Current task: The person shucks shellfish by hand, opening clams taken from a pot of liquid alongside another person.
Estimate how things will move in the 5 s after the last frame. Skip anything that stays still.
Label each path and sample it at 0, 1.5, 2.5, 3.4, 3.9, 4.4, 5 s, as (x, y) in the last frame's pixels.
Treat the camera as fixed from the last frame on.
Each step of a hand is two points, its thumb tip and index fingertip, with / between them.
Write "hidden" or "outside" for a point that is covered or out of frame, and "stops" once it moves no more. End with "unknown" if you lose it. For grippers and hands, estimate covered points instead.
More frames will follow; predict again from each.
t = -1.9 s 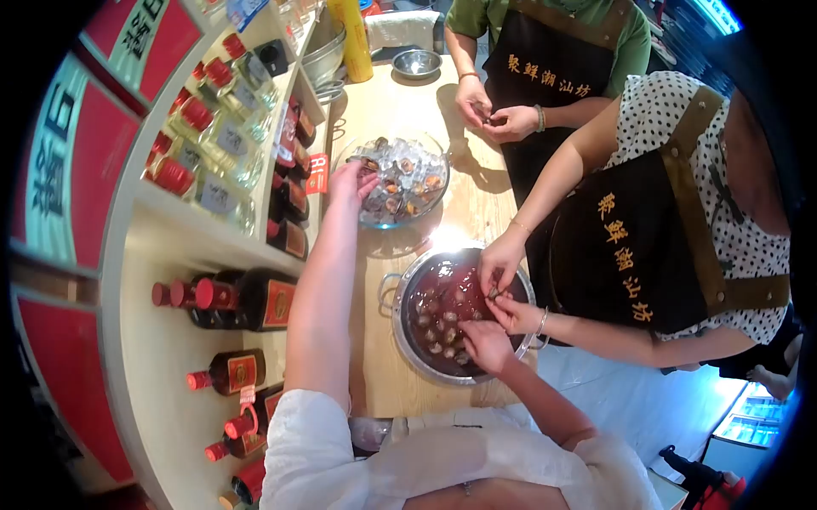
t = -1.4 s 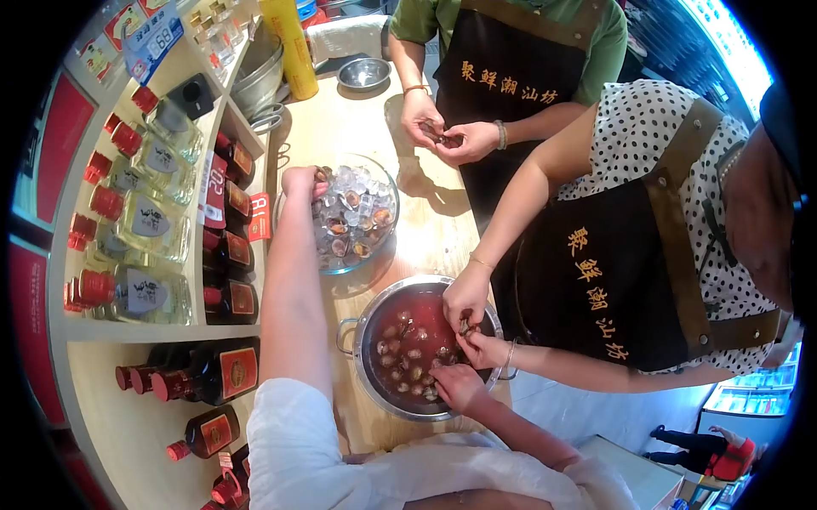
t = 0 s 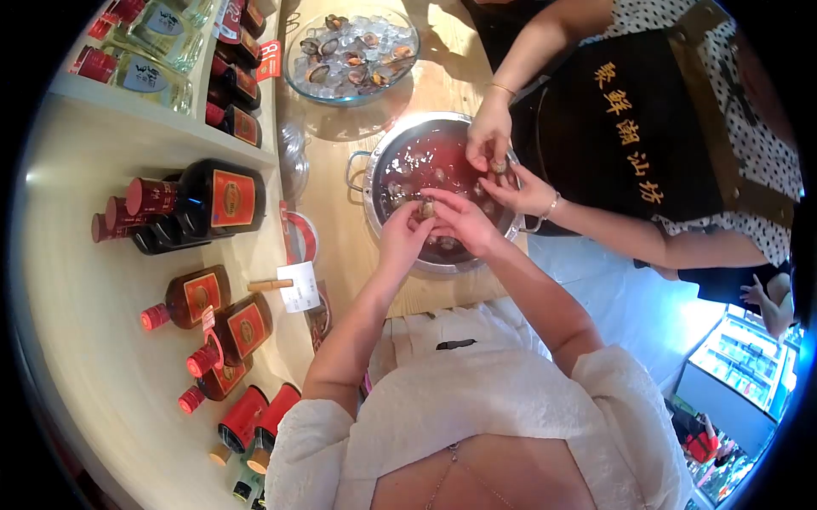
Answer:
small ribbed clam: hidden hidden (483, 256) (472, 230) hidden hidden hidden
small ribbed clam: hidden hidden hidden hidden hidden (482, 252) (473, 266)
left hand: (432, 220)/(424, 206) (457, 262)/(453, 250) (477, 260)/(475, 244) (466, 243)/(462, 231) (466, 261)/(462, 248) (475, 260)/(475, 245) (470, 275)/(465, 256)
right hand: (435, 207)/(425, 195) (493, 257)/(497, 241) (494, 246)/(473, 245) (477, 242)/(465, 224) (501, 252)/(494, 229) (492, 257)/(478, 242) (480, 272)/(469, 255)

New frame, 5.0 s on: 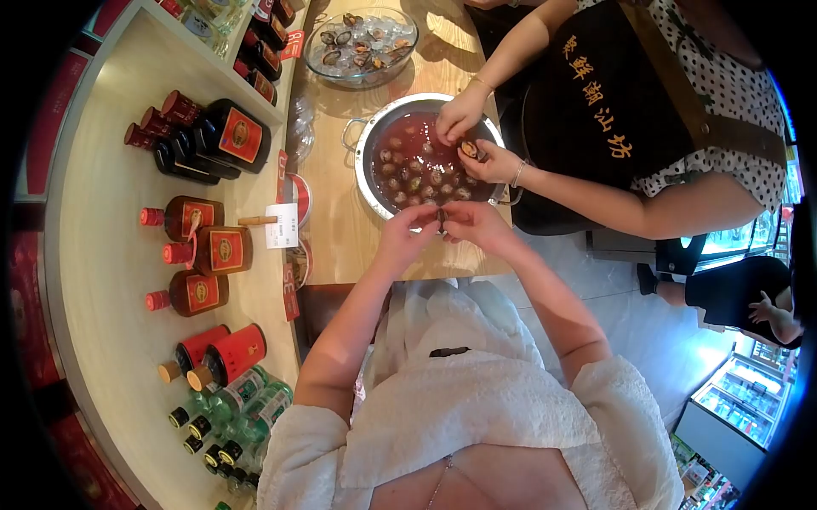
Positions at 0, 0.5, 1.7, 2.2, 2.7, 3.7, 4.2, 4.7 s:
right hand: (446, 223)/(440, 211) (445, 229)/(441, 215) (437, 232)/(438, 217) (437, 217)/(437, 211) (461, 218)/(465, 202) (463, 220)/(464, 207) (466, 219)/(468, 207) (468, 207)/(468, 188)

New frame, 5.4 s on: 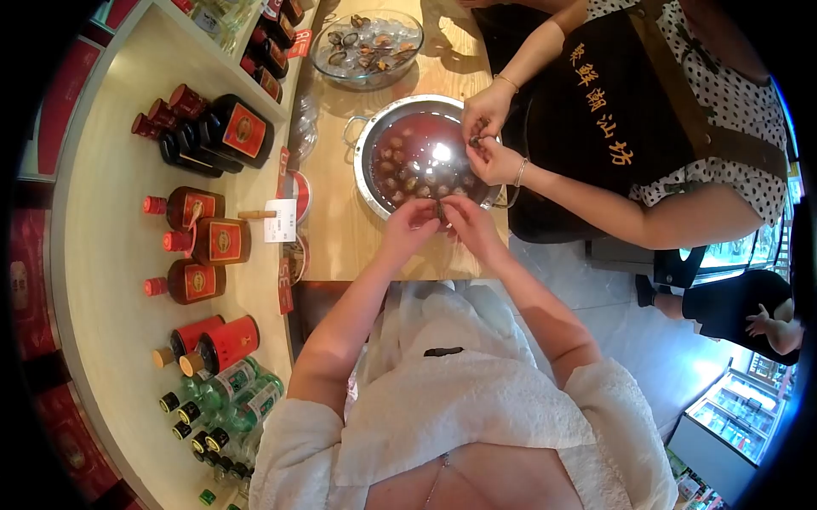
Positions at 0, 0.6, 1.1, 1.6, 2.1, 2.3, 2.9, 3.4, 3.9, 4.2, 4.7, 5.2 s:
small ribbed clam: (440, 212) (442, 214) (439, 218) (432, 204) (430, 197) (428, 196) (433, 185) (431, 170) (417, 157) (412, 150) (410, 145) (416, 148)
left hand: (436, 221)/(433, 204) (437, 224)/(437, 210) (432, 220)/(436, 212) (427, 206)/(424, 190) (424, 200)/(424, 193) (420, 189)/(419, 188) (428, 177)/(422, 177) (410, 163)/(408, 159) (413, 157)/(416, 142) (405, 155)/(409, 141) (407, 149)/(406, 136) (413, 150)/(414, 136)
right hand: (447, 207)/(442, 197) (446, 225)/(447, 212) (450, 222)/(444, 216) (442, 206)/(438, 206) (439, 206)/(440, 200) (437, 200)/(438, 195) (439, 189)/(443, 184) (439, 167)/(438, 169) (427, 154)/(421, 155) (417, 154)/(420, 140) (417, 148)/(422, 142) (425, 154)/(431, 151)

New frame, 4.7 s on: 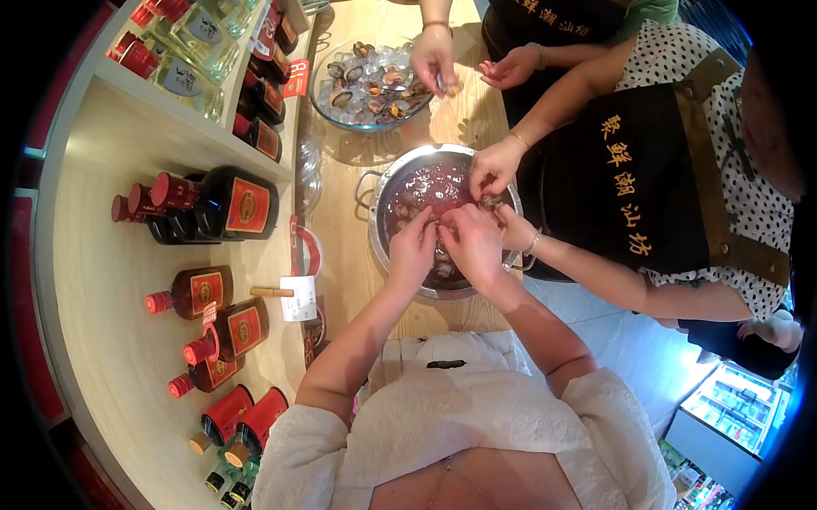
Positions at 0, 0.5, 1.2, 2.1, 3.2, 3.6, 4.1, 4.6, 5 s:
small ribbed clam: (435, 223) (442, 227) hidden hidden hidden (434, 245) (433, 236) (393, 176) (355, 53)
left hand: (432, 227)/(430, 210) (440, 231)/(439, 213) (450, 243)/(453, 227) (454, 245)/(455, 235) (450, 254)/(449, 248) (428, 252)/(436, 236) (422, 225)/(431, 220) (385, 166)/(392, 155) (357, 55)/(353, 49)
right hand: (445, 229)/(449, 223) (451, 233)/(458, 231) (456, 243)/(462, 237) (463, 240)/(468, 237) (464, 253)/(468, 250) (452, 229)/(451, 224) (445, 233)/(448, 217) (445, 224)/(447, 221) (457, 234)/(458, 220)

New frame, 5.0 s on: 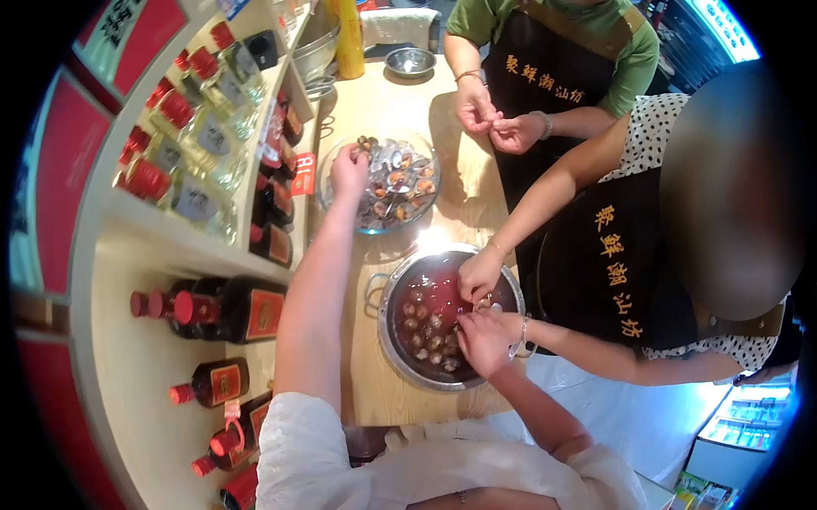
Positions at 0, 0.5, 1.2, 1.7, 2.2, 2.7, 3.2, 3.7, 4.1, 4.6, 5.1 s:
small ribbed clam: hidden hidden hidden hidden hidden (462, 354) (486, 371) hidden hidden hidden hidden
left hand: (361, 155)/(357, 147) (373, 151)/(367, 146) (439, 300)/(442, 289) (437, 328)/(438, 317) (447, 352)/(443, 330) (458, 364)/(459, 347) (459, 377)/(461, 366) (454, 387)/(445, 368) (454, 395)/(443, 374) (449, 377)/(449, 362) (446, 377)/(448, 365)
right hand: (462, 333)/(462, 321) (466, 347)/(467, 334) (447, 339)/(452, 330) (449, 353)/(456, 339) (463, 356)/(467, 348) (470, 355)/(462, 337) (499, 368)/(480, 358) (473, 376)/(479, 359) (477, 379)/(480, 363) (482, 368)/(461, 362) (459, 379)/(451, 362)

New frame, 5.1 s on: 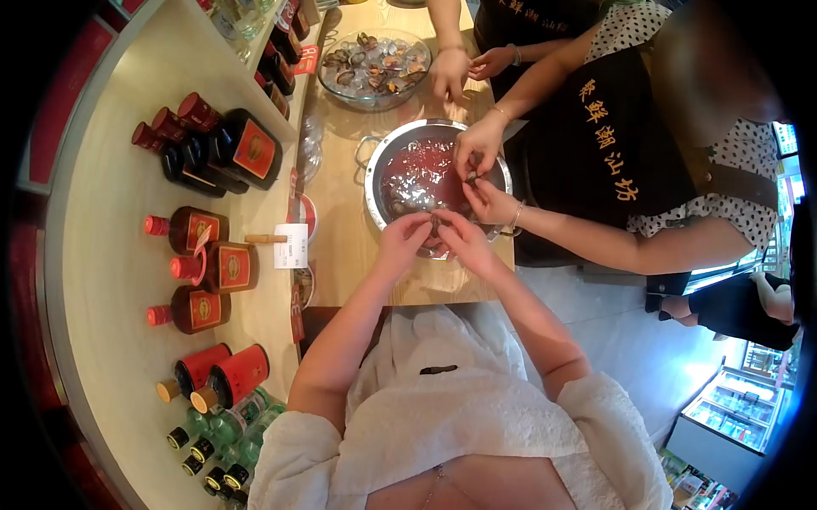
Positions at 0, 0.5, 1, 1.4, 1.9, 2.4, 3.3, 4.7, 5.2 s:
small ribbed clam: (434, 226) (441, 227) (434, 237) (429, 231) (430, 224) (434, 229) (448, 208) (354, 58) (365, 50)
left hand: (428, 226)/(431, 217) (437, 229)/(438, 220) (432, 247)/(429, 235) (420, 230)/(422, 223) (421, 217)/(428, 215) (428, 228)/(432, 236) (422, 198)/(421, 195) (422, 216)/(416, 190) (414, 212)/(416, 193)
right hand: (442, 227)/(435, 214) (443, 232)/(439, 221) (437, 245)/(435, 242) (438, 228)/(430, 226) (439, 223)/(438, 210) (443, 225)/(447, 216) (460, 206)/(447, 197) (355, 55)/(356, 57) (363, 53)/(368, 49)

